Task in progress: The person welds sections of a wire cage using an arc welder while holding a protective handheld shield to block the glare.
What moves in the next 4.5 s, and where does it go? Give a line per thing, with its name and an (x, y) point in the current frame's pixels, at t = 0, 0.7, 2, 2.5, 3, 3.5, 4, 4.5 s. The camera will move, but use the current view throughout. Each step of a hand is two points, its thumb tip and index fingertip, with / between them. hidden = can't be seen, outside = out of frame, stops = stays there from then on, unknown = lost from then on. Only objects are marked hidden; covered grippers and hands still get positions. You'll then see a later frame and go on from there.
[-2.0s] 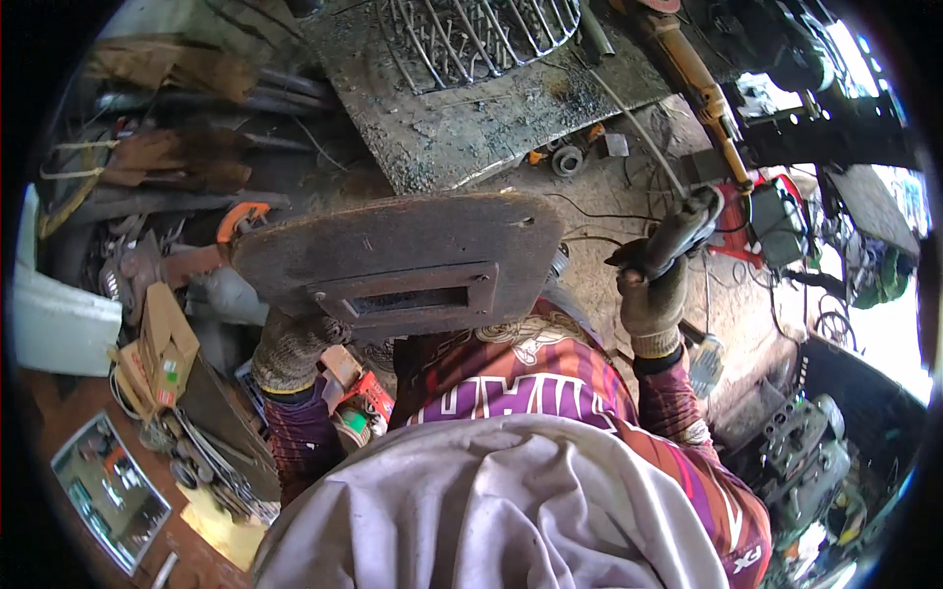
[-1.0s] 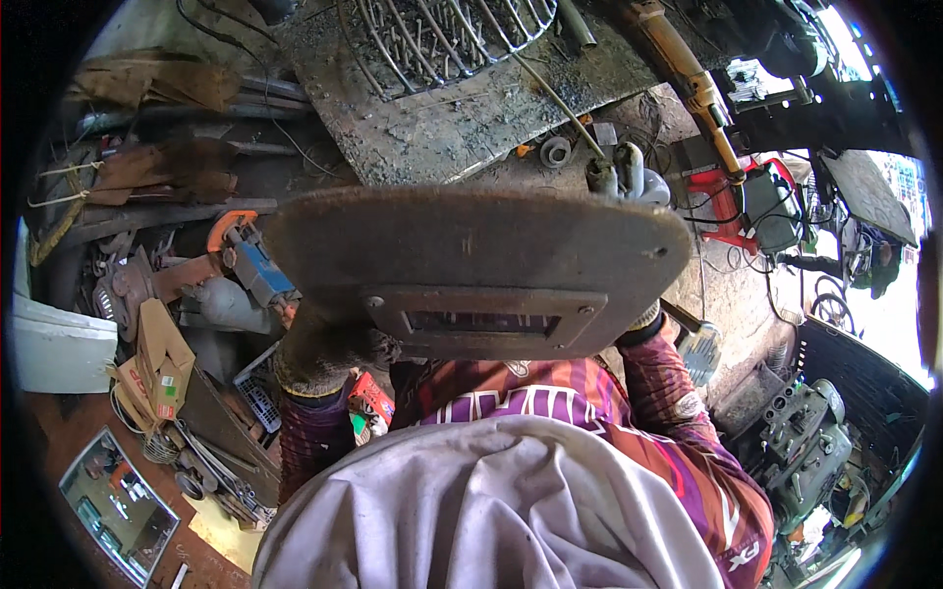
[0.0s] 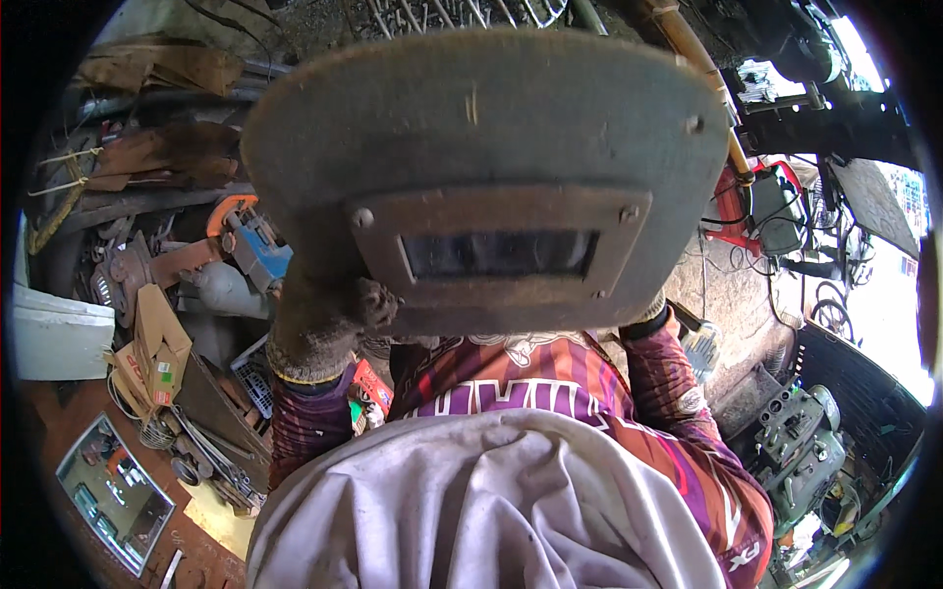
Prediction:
handheld welding shield: (494, 191) (258, 91) (477, 108) (368, 99) (250, 87) (458, 101) (471, 103) (469, 99)
electrode holder with welding rod: (632, 173) (626, 185) (617, 236) (645, 186) (632, 181) (623, 232) (624, 233) (632, 223)
left hand: (314, 267)/(355, 236) (142, 236)/(178, 169) (357, 224)/(331, 174) (202, 210)/(231, 137) (135, 231)/(170, 149) (307, 217)/(277, 174) (295, 198)/(301, 158) (351, 234)/(318, 155)
right hand: (598, 235)/(611, 200) (590, 229)/(615, 201) (595, 223)/(618, 193) (599, 231)/(624, 198) (590, 231)/(620, 194) (592, 225)/(619, 192) (593, 227)/(629, 191) (600, 229)/(620, 220)

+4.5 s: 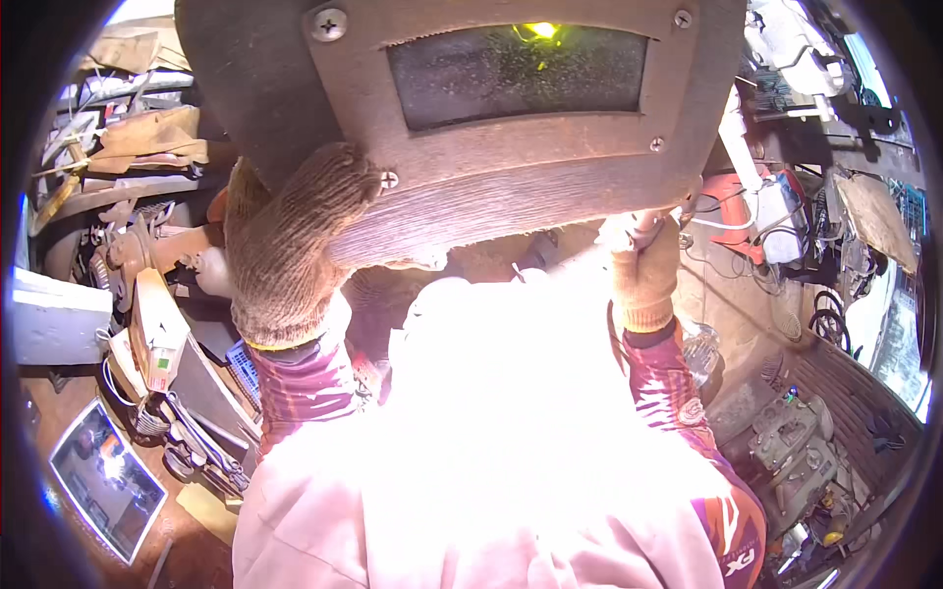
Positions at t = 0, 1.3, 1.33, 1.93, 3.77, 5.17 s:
handheld welding shield: (486, 88) (455, 88) (461, 88) (486, 93) (417, 73) (369, 64)
electrode holder with welding rod: (642, 224) (633, 218) (632, 219) (623, 225) (686, 181) (642, 156)
left hand: (358, 222)/(327, 140) (326, 220)/(314, 179) (325, 218)/(312, 176) (315, 218)/(307, 164) (301, 244)/(253, 180) (256, 206)/(208, 149)
right hand: (611, 228)/(630, 220) (602, 224)/(624, 205) (601, 224)/(624, 203) (599, 224)/(627, 187) (621, 225)/(641, 198) (599, 205)/(627, 171)

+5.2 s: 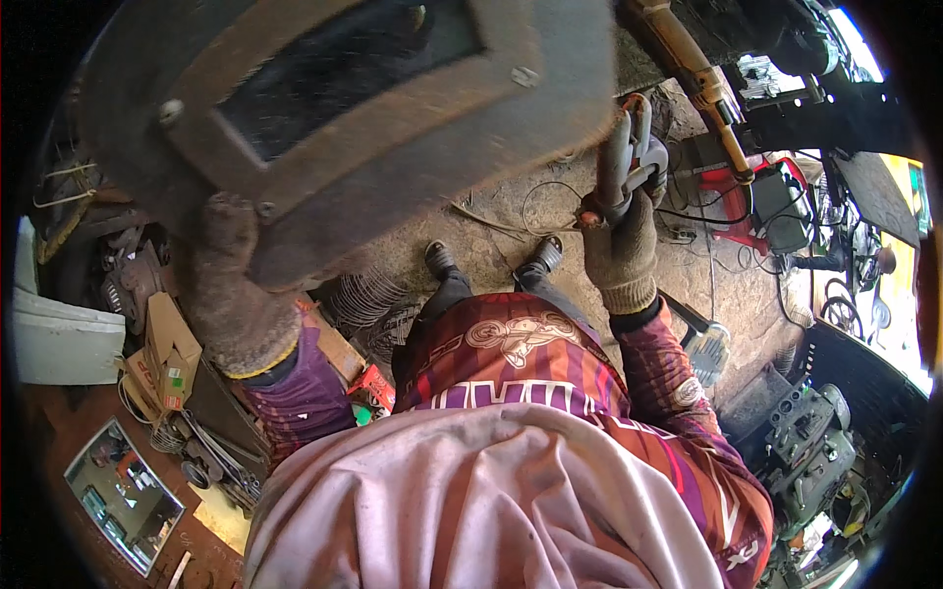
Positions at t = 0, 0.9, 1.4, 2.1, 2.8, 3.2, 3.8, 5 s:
handheld welding shield: (354, 96) (467, 101) (475, 101) (473, 102) (273, 79) (233, 80) (275, 67) (433, 73)
electrode holder with welding rod: (625, 162) hidden hidden hidden (675, 159) (681, 132) (683, 127) (635, 162)
left hand: (261, 231)/(216, 179) (334, 229)/(304, 181) (337, 232)/(316, 191) (341, 242)/(320, 207) (194, 252)/(181, 208) (145, 237)/(153, 183) (174, 222)/(182, 170) (301, 195)/(265, 135)
right hand: (583, 213)/(612, 178) (593, 209)/(624, 175) (594, 209)/(609, 179) (590, 209)/(615, 169) (631, 208)/(642, 183) (649, 194)/(649, 161) (635, 191)/(645, 159) (599, 193)/(617, 164)

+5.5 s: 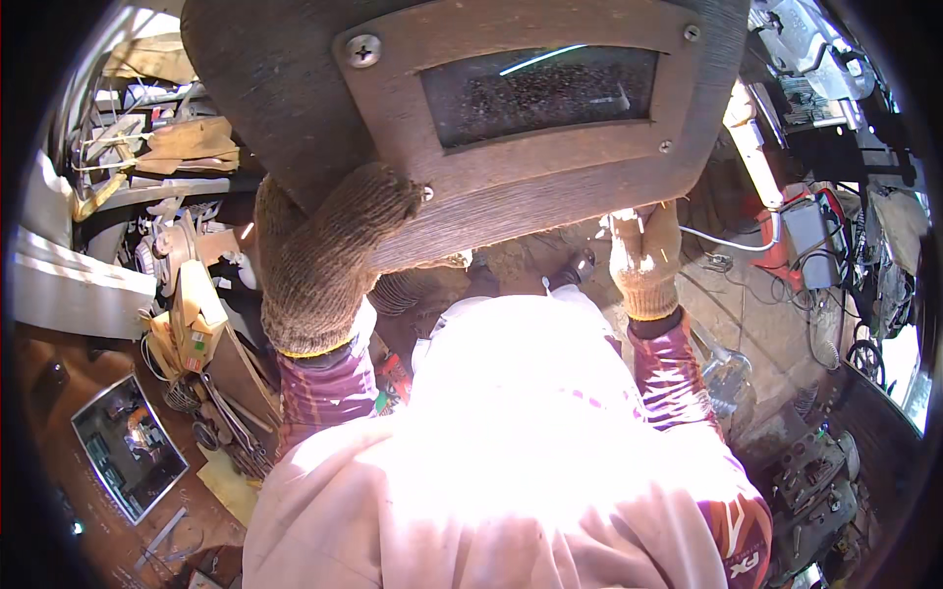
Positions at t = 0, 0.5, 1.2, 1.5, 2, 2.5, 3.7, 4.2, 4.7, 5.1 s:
handheld welding shield: (494, 96) (499, 101) (502, 95) (500, 94) (467, 90) (226, 90) (288, 118) (316, 103) (485, 78) (517, 81)
electrode holder with welding rod: (637, 215) hidden hidden hidden (703, 166) (710, 153) (666, 108) (651, 106) (661, 166) (665, 176)
left hand: (390, 216)/(390, 179) (378, 225)/(356, 178) (377, 211)/(345, 149) (352, 219)/(330, 152) (302, 194)/(329, 168) (146, 258)/(179, 188) (208, 281)/(222, 225) (229, 267)/(236, 218) (346, 221)/(324, 179) (386, 222)/(378, 176)
right hand: (616, 201)/(633, 184) (618, 204)/(633, 177) (619, 203)/(634, 172) (616, 202)/(638, 169) (652, 206)/(663, 174) (679, 205)/(672, 189) (660, 178)/(661, 153) (647, 178)/(656, 146) stops

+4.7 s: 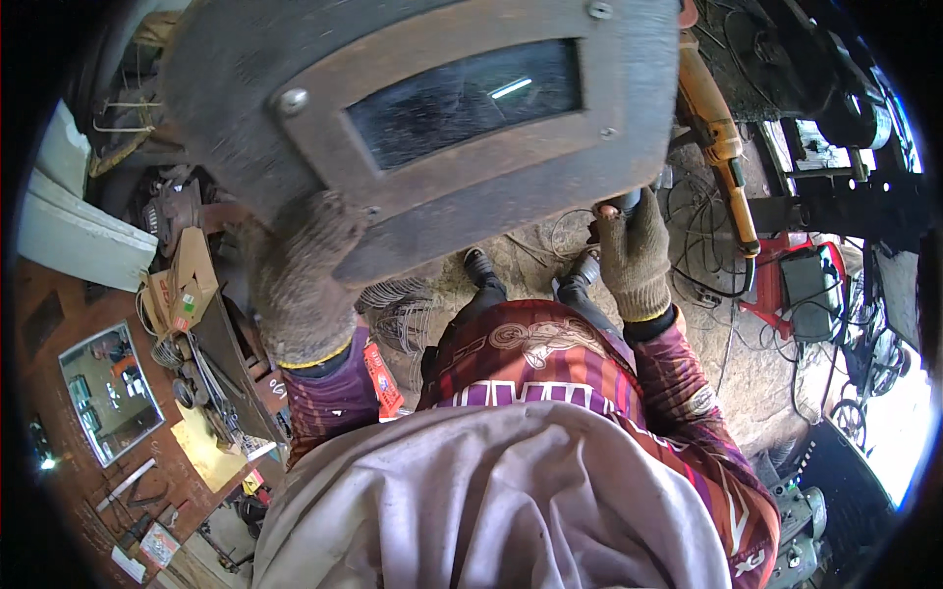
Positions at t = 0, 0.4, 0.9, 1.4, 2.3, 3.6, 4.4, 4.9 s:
handheld welding shield: (442, 103) (471, 107) (266, 100) (401, 101) (460, 104) (208, 111) (291, 87) (361, 85)
electrode holder with welding rod: (625, 199) (626, 209) (632, 142) (634, 173) hidden (648, 137) (625, 117) (625, 113)
left hand: (301, 225)/(293, 185) (336, 229)/(341, 186) (202, 249)/(203, 188) (274, 214)/(278, 182) (281, 223)/(337, 172) (164, 267)/(173, 210) (209, 224)/(202, 191) (236, 202)/(252, 162)
right hand: (604, 206)/(619, 180) (607, 209)/(622, 181) (606, 212)/(629, 184) (601, 205)/(625, 177) (602, 204)/(632, 173) (614, 202)/(640, 175) (598, 188)/(623, 162) (597, 186)/(624, 158)

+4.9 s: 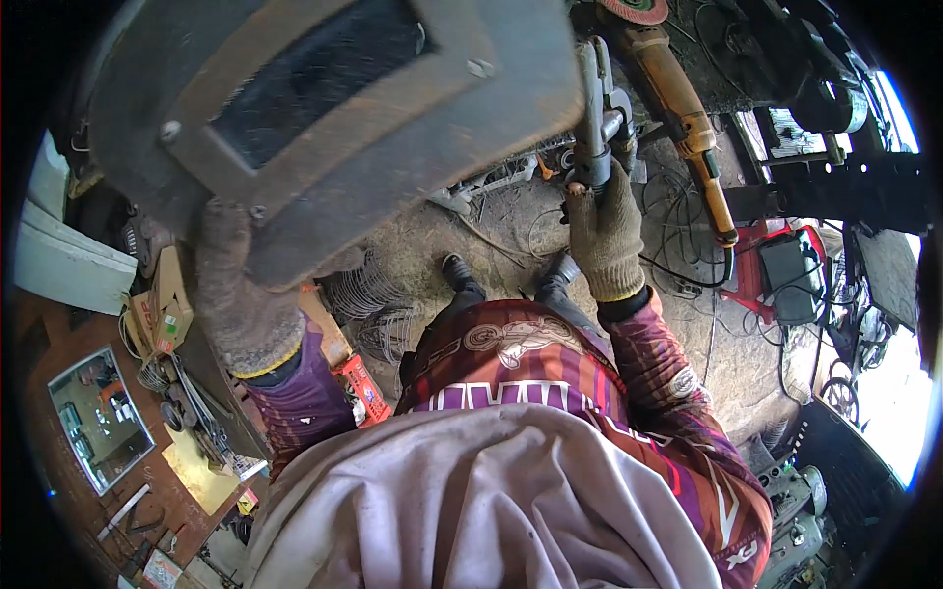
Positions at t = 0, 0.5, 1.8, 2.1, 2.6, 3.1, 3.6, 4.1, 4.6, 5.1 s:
handheld welding shield: (332, 96) (444, 109) (462, 109) (409, 111) (200, 151) (408, 221) (532, 202) (568, 249) (574, 245) (682, 213)
electrode holder with welding rod: (597, 112) hidden hidden (650, 173) (678, 162) (807, 321) (888, 282) (859, 130) (831, 120) (859, 147)
left hand: (211, 221)/(226, 179) (352, 246)/(308, 201) (261, 257)/(303, 209) (235, 255)/(274, 211) (165, 281)/(169, 245) (323, 281)/(336, 229) (458, 270)/(446, 219) (523, 327)/(483, 267) (540, 323)/(508, 279) (651, 283)/(622, 241)
right hand: (572, 186)/(597, 156) (584, 189)/(591, 170) (579, 193)/(582, 178) (599, 184)/(610, 159) (641, 221)/(644, 203) (744, 318)/(757, 311) (884, 292)/(875, 269) (863, 153)/(847, 134) (840, 137)/(826, 122) (843, 227)/(835, 207)

